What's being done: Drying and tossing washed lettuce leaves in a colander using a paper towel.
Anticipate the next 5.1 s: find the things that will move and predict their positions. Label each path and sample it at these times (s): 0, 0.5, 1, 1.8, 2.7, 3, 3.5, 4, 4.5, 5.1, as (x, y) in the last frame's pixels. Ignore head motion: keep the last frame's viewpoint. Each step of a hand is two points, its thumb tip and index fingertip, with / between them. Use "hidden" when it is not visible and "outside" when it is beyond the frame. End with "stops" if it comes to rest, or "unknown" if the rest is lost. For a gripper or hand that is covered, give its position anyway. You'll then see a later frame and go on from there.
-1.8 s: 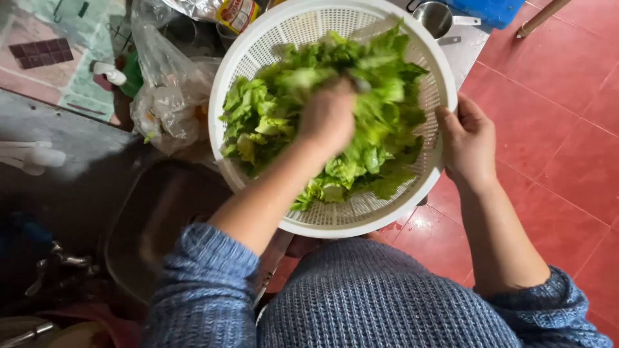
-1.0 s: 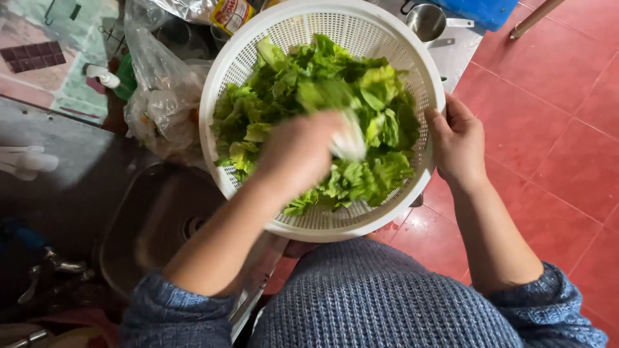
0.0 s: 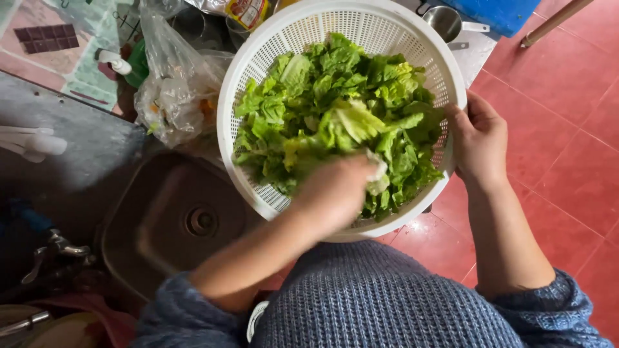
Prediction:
pile of green lettuce leaves: (339, 122) (341, 127) (341, 130) (320, 131) (324, 128) (318, 129) (328, 120) (344, 107) (346, 101) (326, 118)
crumpled white paper towel: (375, 172) (350, 120) (333, 103) (351, 101) (272, 110) (250, 112) (243, 124) (289, 168) (308, 181) (373, 68)
left hand: (349, 174)/(372, 169) (321, 132)/(343, 128) (308, 127)/(333, 105) (306, 155)/(307, 121) (232, 159)/(212, 141) (234, 158)/(216, 141) (238, 160)/(218, 141) (235, 161)/(215, 142) (237, 162)/(217, 140) (237, 159)/(218, 138)
right hand: (449, 105)/(446, 91) (451, 107)/(450, 92) (451, 106)/(449, 93) (355, 114)/(345, 85) (301, 164)/(278, 139) (287, 133)/(261, 135) (265, 143)/(258, 139) (303, 189)/(294, 176) (343, 187)/(346, 176) (379, 95)/(364, 81)

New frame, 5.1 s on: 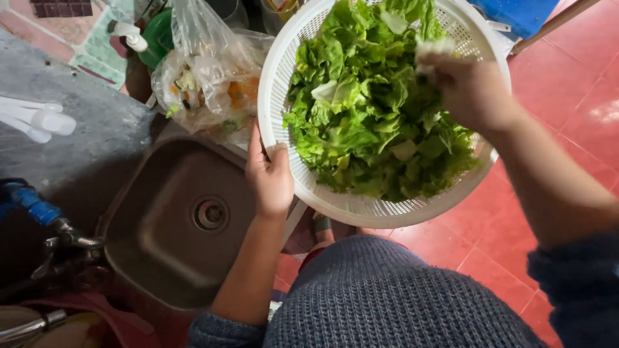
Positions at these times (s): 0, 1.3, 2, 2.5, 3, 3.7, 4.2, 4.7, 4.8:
pile of green lettuce leaves: (381, 104) (381, 104) (372, 113) (374, 119) (371, 116) (371, 114) (376, 108) stops
crumpled white paper towel: (433, 54) (331, 79) (378, 32) (350, 67) (360, 76) (367, 108) (435, 109) (426, 122) (441, 132)
left hand: (279, 146)/(258, 123) (279, 146)/(256, 120) (278, 145)/(254, 121) (277, 147)/(253, 121) (274, 149)/(250, 125) (276, 148)/(253, 122) (322, 137)/(291, 102) (415, 138)/(417, 128) (446, 152)/(451, 138)
right hand: (437, 82)/(421, 68) (360, 101)/(330, 90) (403, 57)/(371, 39) (374, 84)/(348, 74) (380, 74)/(363, 75) (405, 99)/(384, 87) (468, 105)/(440, 95) (478, 105)/(424, 99) (472, 102)/(414, 101)

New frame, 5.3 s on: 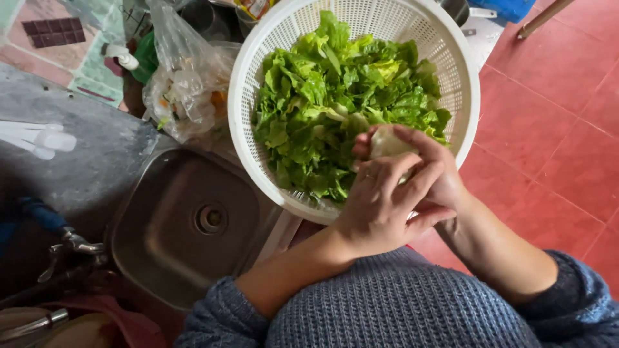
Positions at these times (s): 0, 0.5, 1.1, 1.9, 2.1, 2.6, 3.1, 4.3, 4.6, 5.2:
pile of green lettuce leaves: (346, 106) (346, 106) (348, 117) (354, 110) (352, 109) (345, 112) (337, 111) (345, 108) (329, 107) (340, 108)
crumpled white paper towel: (391, 147) (317, 88) (312, 100) (285, 91) (308, 94) (393, 50) (336, 100) (264, 105) (298, 72) (294, 88)
left hand: (449, 207)/(441, 161) (250, 156)/(208, 141) (256, 161)/(232, 141) (255, 159)/(236, 139) (256, 163)/(235, 141) (253, 162)/(229, 141) (255, 164)/(229, 138) (252, 164)/(225, 138) (253, 163)/(224, 139) (259, 169)/(228, 142)
right hand: (399, 124)/(371, 123) (314, 105)/(308, 66) (318, 89)/(314, 105) (296, 100)/(310, 106) (322, 94)/(314, 103) (393, 69)/(387, 58) (347, 106)/(330, 107) (290, 115)/(280, 119) (320, 90)/(317, 107) (303, 110)/(295, 101)

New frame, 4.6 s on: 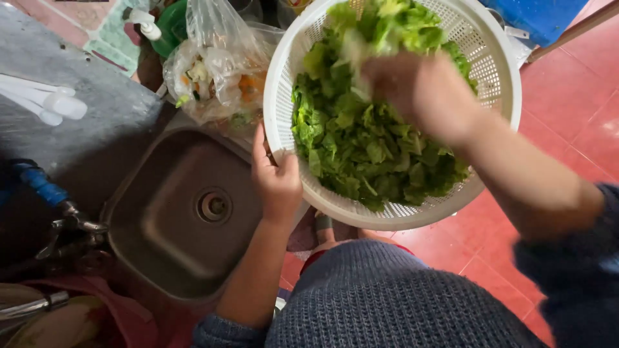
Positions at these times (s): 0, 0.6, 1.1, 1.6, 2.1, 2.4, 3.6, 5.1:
white plastic colander: (392, 104) (393, 107) (391, 104) (389, 104) (389, 106) (388, 105) (408, 110) (385, 106)
pile of green lettuce leaves: (383, 104) (388, 107) (384, 104) (383, 103) (376, 105) (383, 103) (408, 108) (374, 113)
crumpled white paper towel: (358, 64) (343, 80) (349, 37) (325, 91) (373, 95) (402, 98) (424, 95) (386, 21)
left hand: (287, 153)/(259, 125) (292, 160)/(265, 128) (290, 155)/(262, 124) (287, 156)/(260, 123) (286, 156)/(260, 126) (286, 155)/(260, 125) (426, 110)/(422, 102) (291, 166)/(260, 139)
right hand: (378, 85)/(373, 102) (348, 105)/(342, 94) (370, 59)/(352, 66) (342, 87)/(332, 94) (424, 118)/(410, 115) (424, 118)/(411, 110) (475, 107)/(468, 76) (402, 27)/(383, 23)

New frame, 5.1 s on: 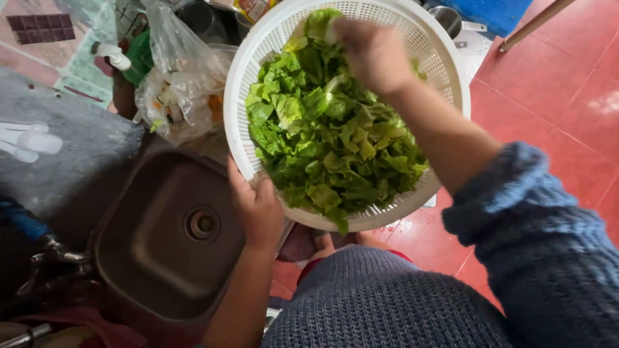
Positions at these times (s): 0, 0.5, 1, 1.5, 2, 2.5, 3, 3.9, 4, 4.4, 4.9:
white plastic colander: (347, 110) (347, 111) (349, 109) (352, 111) (349, 111) (352, 110) (351, 109) (360, 109) (360, 109) (366, 109) (369, 110)
pile of green lettuce leaves: (337, 118) (338, 123) (340, 126) (339, 131) (337, 134) (347, 120) (340, 119) (363, 114) (363, 114) (373, 116) (384, 112)
crumpled white paper towel: (335, 31) (306, 54) (316, 61) (321, 64) (295, 65) (283, 73) (287, 142) (372, 157) (395, 198) (395, 187) (396, 174)
left hand: (262, 177)/(230, 153) (259, 172)/(228, 153) (258, 171)/(227, 151) (258, 171)/(230, 149) (255, 171)/(226, 149) (258, 168)/(227, 141) (259, 174)/(228, 144) (366, 166)/(371, 152) (385, 205)/(392, 195) (363, 136)/(359, 139) (387, 171)/(398, 165)
right hand: (350, 35)/(332, 33) (339, 66)/(318, 68) (352, 75)/(320, 68) (338, 63)/(324, 65) (307, 68)/(298, 79) (291, 89)/(290, 95) (296, 148)/(294, 156) (483, 128)/(492, 107) (478, 153)/(494, 124) (431, 175)/(439, 157) (433, 176)/(441, 159)

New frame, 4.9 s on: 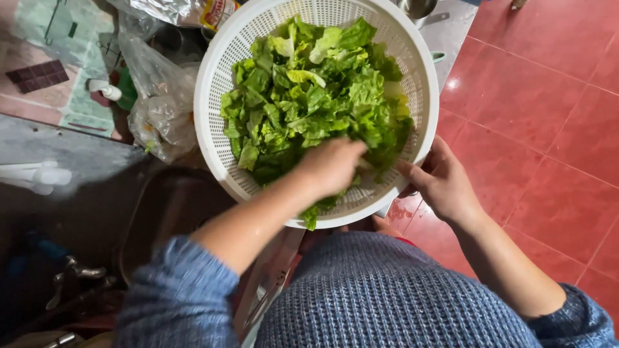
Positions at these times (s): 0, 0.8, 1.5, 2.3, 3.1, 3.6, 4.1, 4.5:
crumpled white paper towel: (362, 166) hidden hidden (280, 115) (283, 113) (285, 111) (318, 73) (295, 43)
left hand: (351, 165)/(364, 157) (323, 115)/(328, 111) (357, 140)/(356, 138) (277, 133)/(283, 126) (321, 143)/(333, 131) (281, 113)/(281, 104) (315, 63)/(306, 54) (296, 50)/(293, 40)

